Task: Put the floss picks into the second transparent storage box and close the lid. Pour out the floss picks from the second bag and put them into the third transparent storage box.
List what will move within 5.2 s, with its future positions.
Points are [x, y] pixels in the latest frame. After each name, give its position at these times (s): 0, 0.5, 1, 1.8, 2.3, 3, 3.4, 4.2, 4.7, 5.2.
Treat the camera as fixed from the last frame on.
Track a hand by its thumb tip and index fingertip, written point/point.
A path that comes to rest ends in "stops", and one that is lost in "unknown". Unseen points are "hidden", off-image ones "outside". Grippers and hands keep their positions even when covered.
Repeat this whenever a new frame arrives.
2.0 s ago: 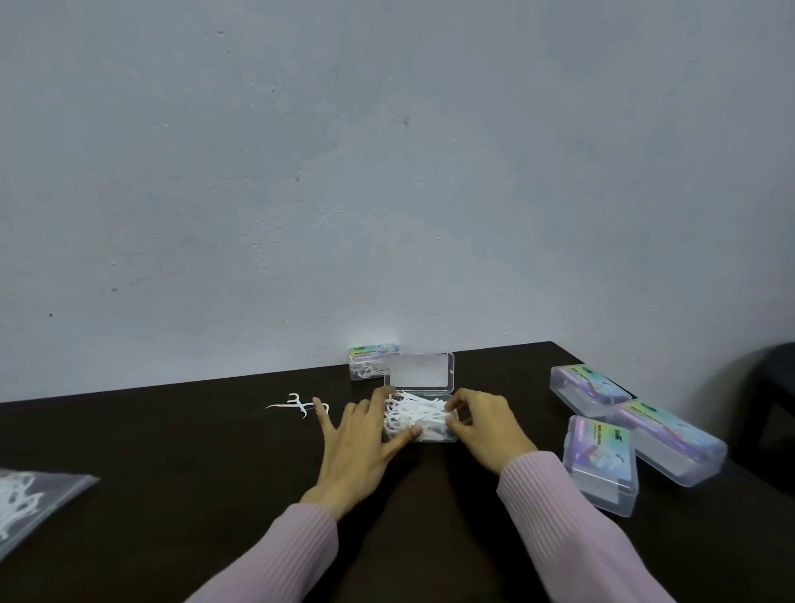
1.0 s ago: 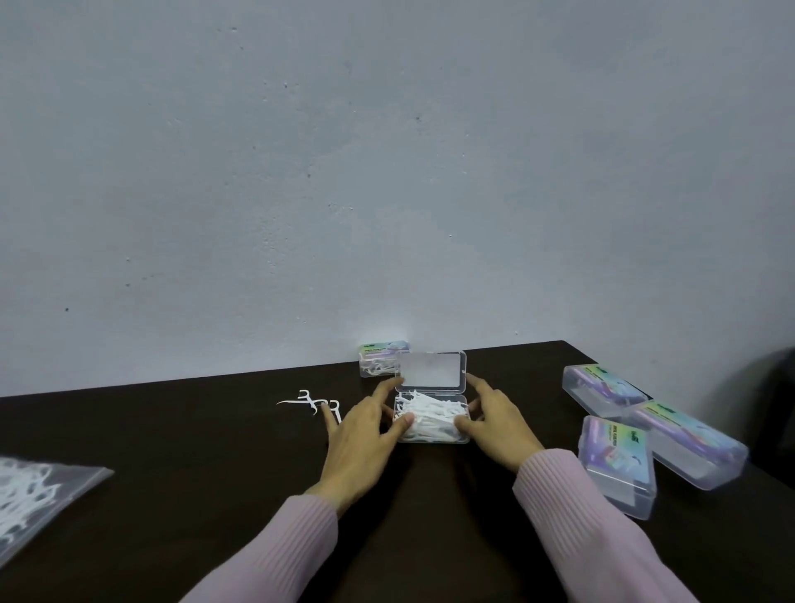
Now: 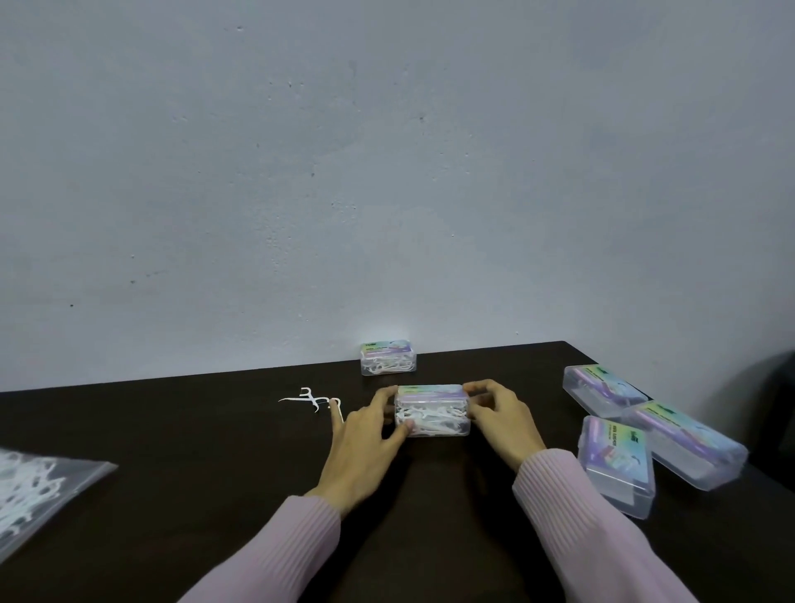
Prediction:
clear storage box full of floss picks: [432, 410] [431, 411] [432, 410] [431, 391] [442, 359] [439, 351] stops
clear storage box with hinged lid: [616, 464] [616, 464] [616, 464] [616, 464] [616, 464] [616, 464] [616, 464] [418, 433] [403, 421] [420, 408]
left hand: [408, 406]/[398, 374] [411, 403]/[399, 383] [420, 402]/[413, 374] [377, 380]/[372, 347] [377, 364]/[382, 338] [405, 384]/[414, 358] [461, 422]/[479, 398] [399, 436]/[397, 405] [387, 433]/[394, 401] [400, 423]/[402, 413]
right hand: [469, 399]/[461, 387] [454, 402]/[462, 384] [449, 404]/[459, 387] [422, 402]/[436, 366] [438, 372]/[450, 337] [447, 385]/[458, 350] [544, 423]/[565, 392] [444, 454]/[419, 416] [397, 441]/[415, 385] [411, 430]/[436, 363]

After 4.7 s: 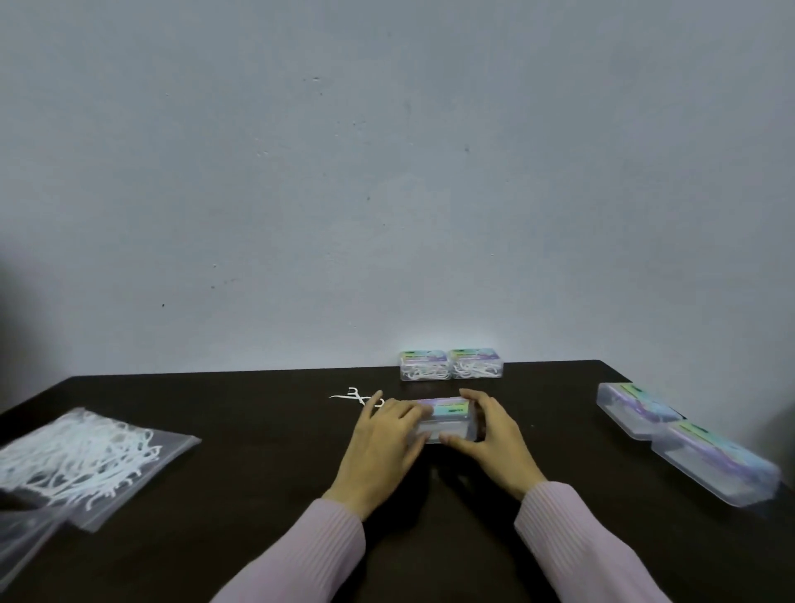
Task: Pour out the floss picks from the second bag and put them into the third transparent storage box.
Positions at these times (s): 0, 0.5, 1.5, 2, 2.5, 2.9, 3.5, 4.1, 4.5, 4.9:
clear storage box with hinged lid: [442, 420] [459, 410] [446, 415] [457, 411] [453, 421] [447, 415] [442, 413] [440, 414] [442, 413] [451, 412]
few loose white floss picks: [358, 397] [358, 397] [358, 397] [358, 397] [358, 397] [358, 397] [367, 405] [390, 407] [392, 401] [458, 404]
left hand: [428, 429]/[435, 402] [441, 420]/[442, 413] [451, 431]/[452, 373] [441, 423]/[457, 368] [390, 395]/[398, 361] [343, 395]/[354, 359] [352, 403]/[350, 403] [392, 395]/[371, 386] [370, 397]/[369, 399] [437, 393]/[434, 390]
right hand: [437, 437]/[453, 389] [449, 428]/[474, 370] [451, 396]/[454, 362] [444, 426]/[465, 376] [457, 445]/[480, 382] [445, 440]/[478, 385] [440, 436]/[471, 383] [440, 435]/[469, 382] [444, 433]/[472, 381] [456, 432]/[472, 388]

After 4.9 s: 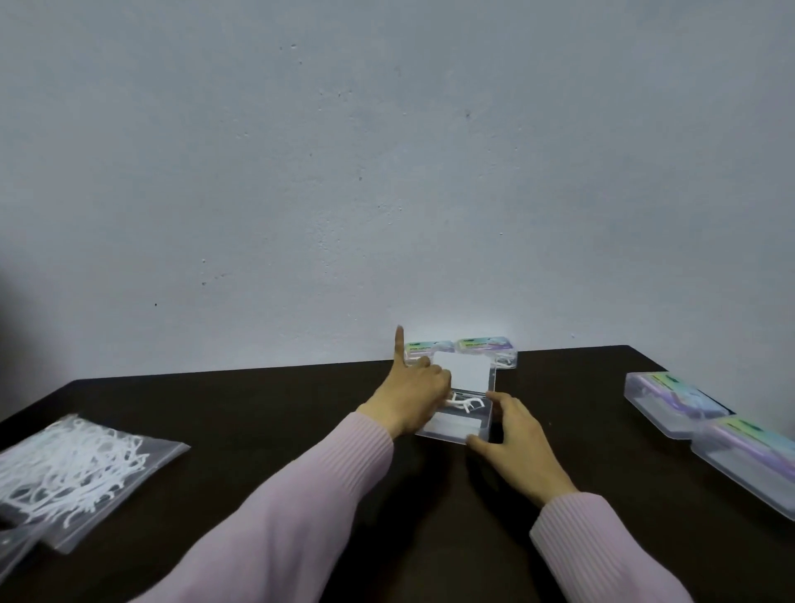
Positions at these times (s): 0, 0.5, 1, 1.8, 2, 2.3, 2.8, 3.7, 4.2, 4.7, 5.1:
few loose white floss picks: [465, 403] [439, 417] stops
clear zip bag of floss picks: [72, 474] [72, 474] [46, 467] [218, 396] [254, 406] [269, 410] [286, 415] [287, 415] [280, 416] [282, 417] [301, 418]
left hand: [441, 390]/[440, 387] [402, 399]/[408, 388] [149, 472]/[135, 454] [271, 390]/[275, 390] [301, 396]/[306, 399] [333, 406]/[336, 410] [345, 424]/[347, 423] [343, 435]/[347, 432] [339, 418]/[331, 443] [338, 416]/[329, 445] [296, 395]/[293, 428]
right hand: [462, 434]/[482, 384] [435, 430]/[436, 393] [198, 493]/[190, 470] [279, 383]/[268, 393] [316, 394]/[315, 385] [340, 408]/[328, 406] [346, 417]/[343, 425] [331, 431]/[346, 426] [335, 422]/[338, 446] [336, 426]/[352, 449] [374, 416]/[381, 436]

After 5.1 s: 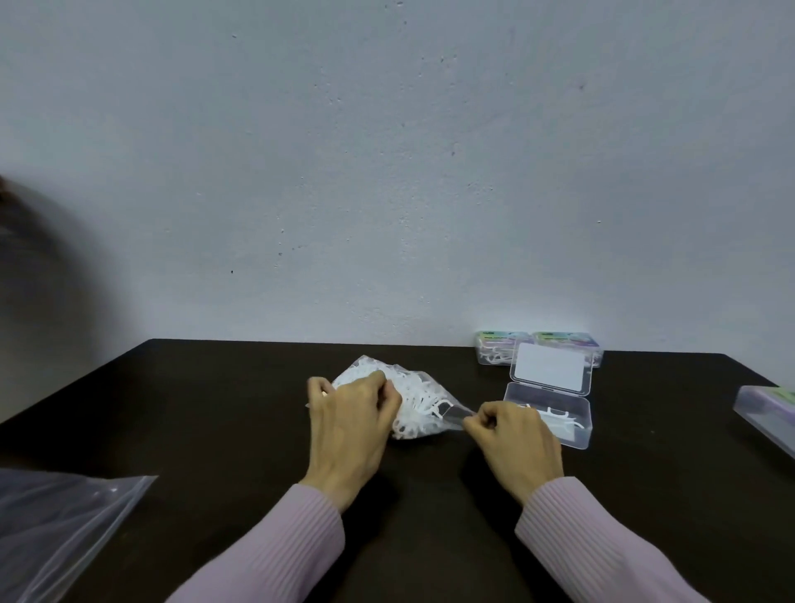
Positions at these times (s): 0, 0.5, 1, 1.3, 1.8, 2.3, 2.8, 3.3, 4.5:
clear zip bag of floss picks: [396, 399] [410, 409] [436, 427] [400, 407] [387, 407] [379, 397] [353, 390] [344, 389] [340, 374]
bunch of white floss picks: hidden hidden hidden [442, 428] [441, 439] [440, 446] [453, 434] [491, 484] [491, 484]
left hand: [392, 376]/[389, 409] [426, 389]/[437, 405] [457, 481]/[433, 344] [424, 412]/[401, 352] [414, 429]/[383, 350] [352, 406]/[384, 332] [321, 399]/[351, 325] [322, 402]/[342, 326] [333, 396]/[331, 320]
right hand: [465, 405]/[471, 426] [459, 393]/[449, 395] [482, 390]/[475, 407] [454, 399]/[467, 376] [440, 412]/[422, 409] [423, 437]/[418, 435] [454, 436]/[449, 432] [472, 408]/[467, 413] [461, 425]/[457, 404]

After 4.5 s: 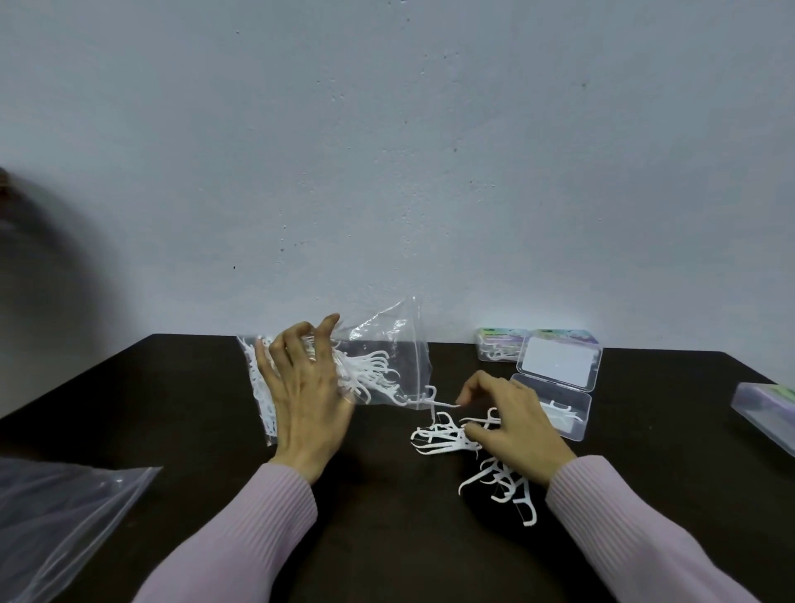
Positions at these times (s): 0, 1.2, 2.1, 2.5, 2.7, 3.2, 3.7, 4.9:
clear zip bag of floss picks: [342, 369] [394, 387] [392, 394] [370, 389] [343, 378] [342, 370] [367, 372] [391, 392]
bunch of white floss picks: hidden [421, 404] [440, 420] [451, 394] [467, 407] [453, 451] stops
left hand: [334, 391]/[333, 315] [369, 405]/[384, 325] [368, 409]/[380, 325] [346, 396]/[359, 320] [320, 392]/[332, 315] [323, 383]/[323, 309] [336, 381]/[350, 306] [402, 424]/[378, 320]
right hand: [461, 419]/[457, 399] [421, 413]/[421, 371] [414, 428]/[420, 424] [443, 393]/[443, 402] [464, 410]/[471, 423] [445, 399]/[446, 396] [415, 419]/[413, 399] [429, 398]/[421, 366]

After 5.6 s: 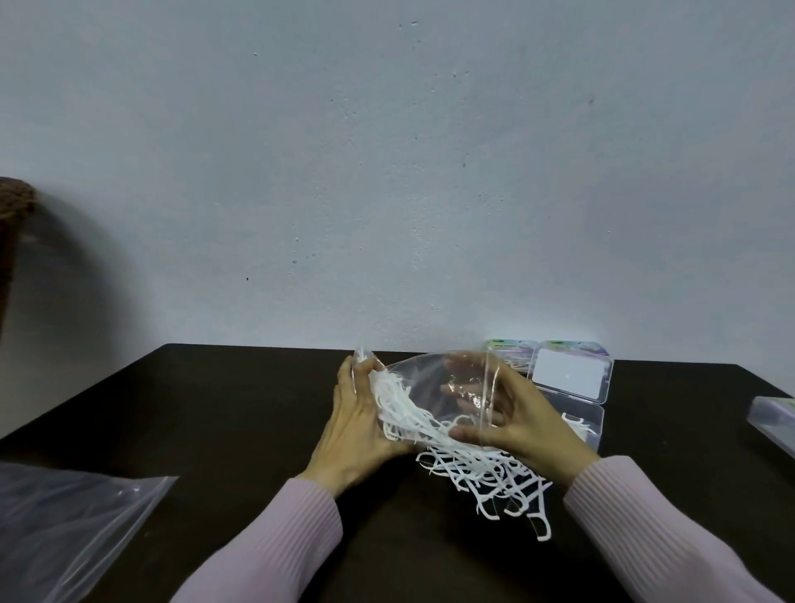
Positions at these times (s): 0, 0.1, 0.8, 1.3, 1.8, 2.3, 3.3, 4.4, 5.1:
clear zip bag of floss picks: [414, 398] [414, 397] [424, 385] [422, 389] [417, 387] [365, 367] [345, 344] [351, 346] [393, 366]
bunch of white floss picks: hidden hidden [444, 406] [444, 417] [459, 420] [470, 425] [464, 449] stops
small bunch of white floss picks: hidden hidden hidden hidden hidden [409, 400] [416, 378] [471, 402] [486, 454]
left hand: [436, 447]/[390, 364] [434, 439]/[387, 365] [436, 413]/[385, 326] [419, 405]/[377, 328] [406, 402]/[363, 327] [363, 382]/[313, 322] [345, 368]/[275, 326] [350, 370]/[283, 329] [420, 387]/[335, 321]
right hand: [448, 435]/[448, 358] [448, 424]/[445, 367] [439, 419]/[445, 394] [434, 429]/[437, 394] [449, 418]/[448, 427] [476, 427]/[472, 421] [454, 432]/[458, 411] [468, 419]/[473, 400] [456, 399]/[442, 389]

